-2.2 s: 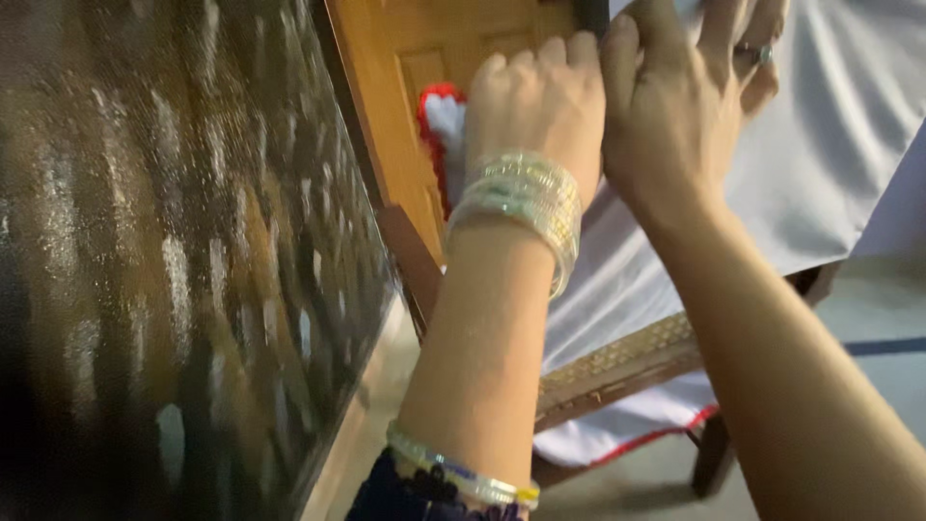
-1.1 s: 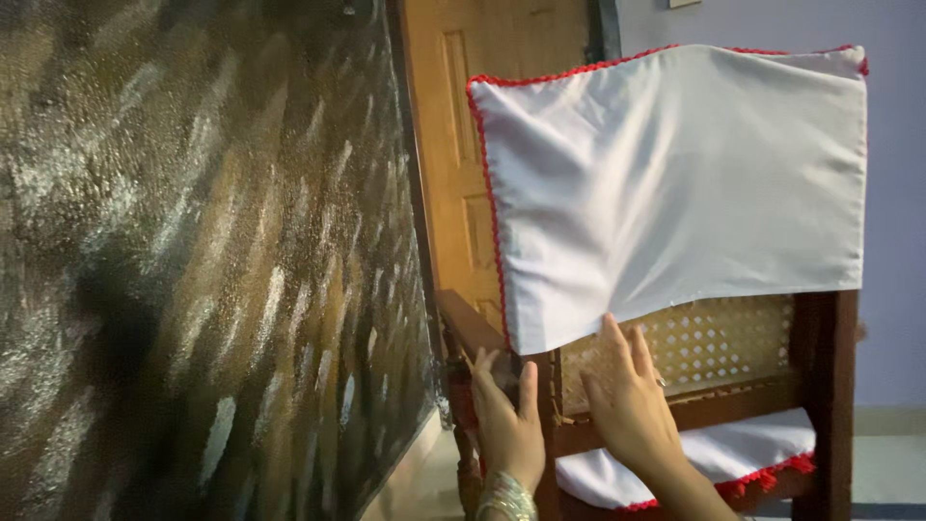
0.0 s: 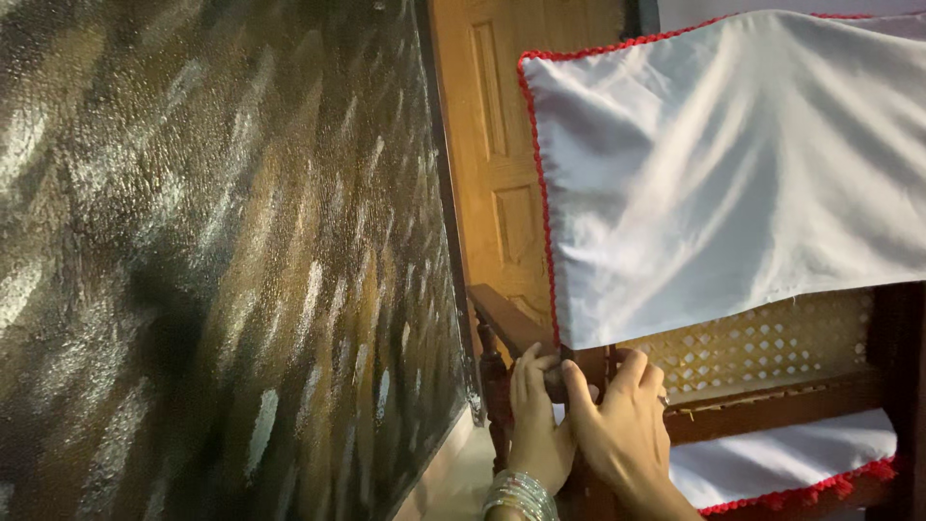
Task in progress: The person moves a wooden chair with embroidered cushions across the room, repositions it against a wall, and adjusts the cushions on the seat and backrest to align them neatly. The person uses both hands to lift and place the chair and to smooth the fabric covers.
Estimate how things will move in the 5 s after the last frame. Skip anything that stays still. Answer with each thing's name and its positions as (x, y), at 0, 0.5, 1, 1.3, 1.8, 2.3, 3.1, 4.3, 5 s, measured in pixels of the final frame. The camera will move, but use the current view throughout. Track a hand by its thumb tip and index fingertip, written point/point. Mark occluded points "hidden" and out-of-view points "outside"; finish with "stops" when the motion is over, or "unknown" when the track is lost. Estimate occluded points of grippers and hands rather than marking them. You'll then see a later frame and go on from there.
wooden armchair with embroidered covers: (716, 355) (708, 358) (707, 353) (707, 350) (695, 346) (702, 347) (711, 355) (694, 364) (693, 367)
left hand: (590, 395)/(553, 362) (583, 393)/(545, 360) (571, 397)/(541, 352) (573, 402)/(540, 349) (562, 398)/(532, 356) (619, 390)/(568, 357) (675, 410)/(629, 357) (657, 415)/(614, 354) (602, 314)/(600, 311)
right hand: (569, 370)/(627, 360) (553, 369)/(624, 358) (548, 360)/(617, 347) (539, 354)/(617, 334) (535, 356)/(593, 314) (580, 362)/(634, 306) (650, 360)/(721, 340) (585, 306)/(674, 205) (630, 306)/(697, 210)

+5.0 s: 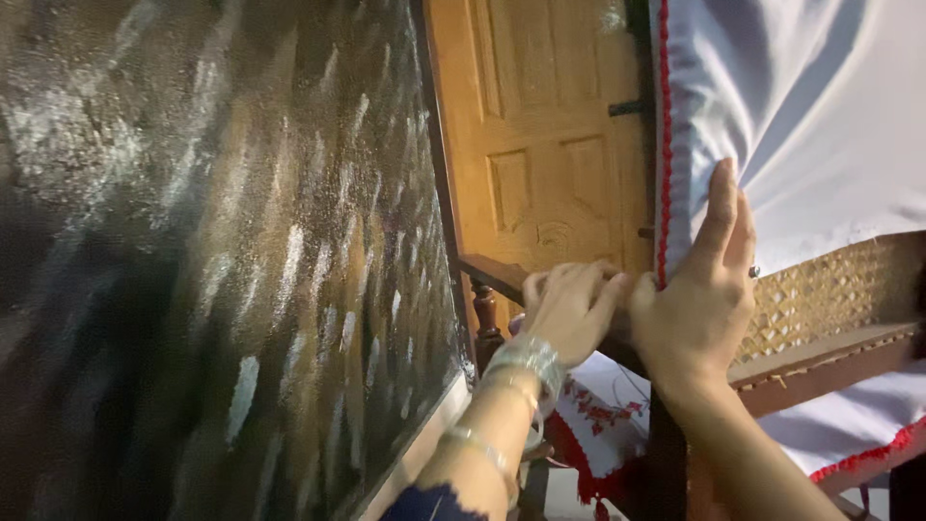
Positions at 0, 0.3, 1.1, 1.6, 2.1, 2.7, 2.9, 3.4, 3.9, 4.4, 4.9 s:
wooden armchair with embroidered covers: (716, 340) (711, 342) (703, 357) (700, 359) (710, 358) (702, 352) (698, 349) (706, 346) (707, 359) (703, 367) (689, 357)
left hand: (619, 286)/(613, 283) (605, 307)/(594, 307) (575, 316)/(578, 317) (586, 315)/(587, 318) (653, 304)/(623, 311) (671, 299)/(637, 306) (669, 305)/(642, 310) (647, 296)/(652, 302) (593, 301)/(570, 304) (571, 284)/(557, 296) (576, 280)/(562, 293)
right hand: (652, 276)/(740, 164) (634, 267)/(737, 173) (618, 279)/(718, 191) (653, 285)/(750, 190) (748, 284)/(850, 189) (779, 269)/(901, 179) (734, 297)/(787, 230) (672, 317)/(698, 327) (674, 319)/(704, 357) (672, 317)/(699, 353) (683, 309)/(715, 347)

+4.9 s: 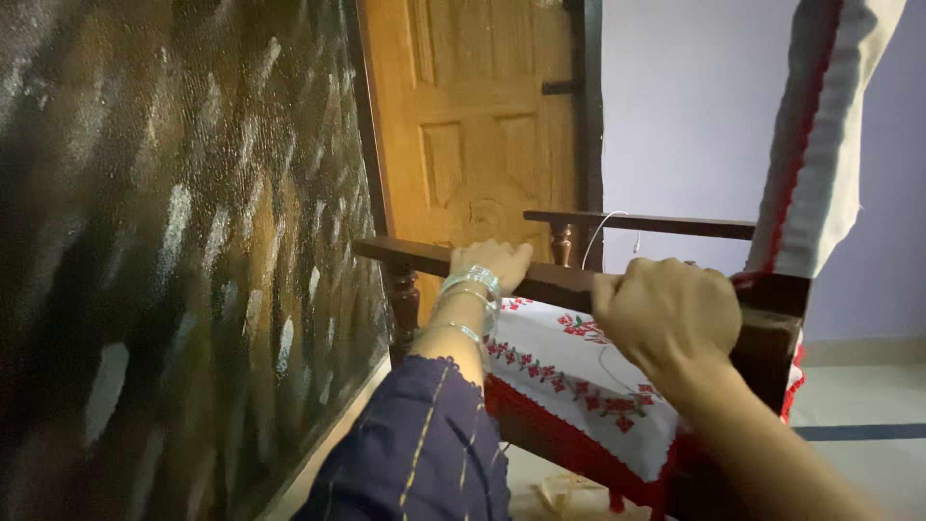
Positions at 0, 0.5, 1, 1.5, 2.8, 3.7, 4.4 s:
wooden armchair with embroidered covers: (622, 318) (605, 312) (602, 308) (607, 306) (617, 315) (598, 320) (592, 321)
left hand: (521, 246)/(509, 260) (525, 237)/(503, 250) (537, 235)/(509, 244) (539, 233)/(510, 244) (536, 240)/(536, 251) (417, 226)/(378, 231) (412, 234)/(393, 240)
right hand: (615, 270)/(643, 307) (637, 262)/(657, 295) (671, 261)/(679, 268) (675, 260)/(681, 263) (560, 250)/(568, 253) (519, 239)/(555, 268) (512, 250)/(548, 267)

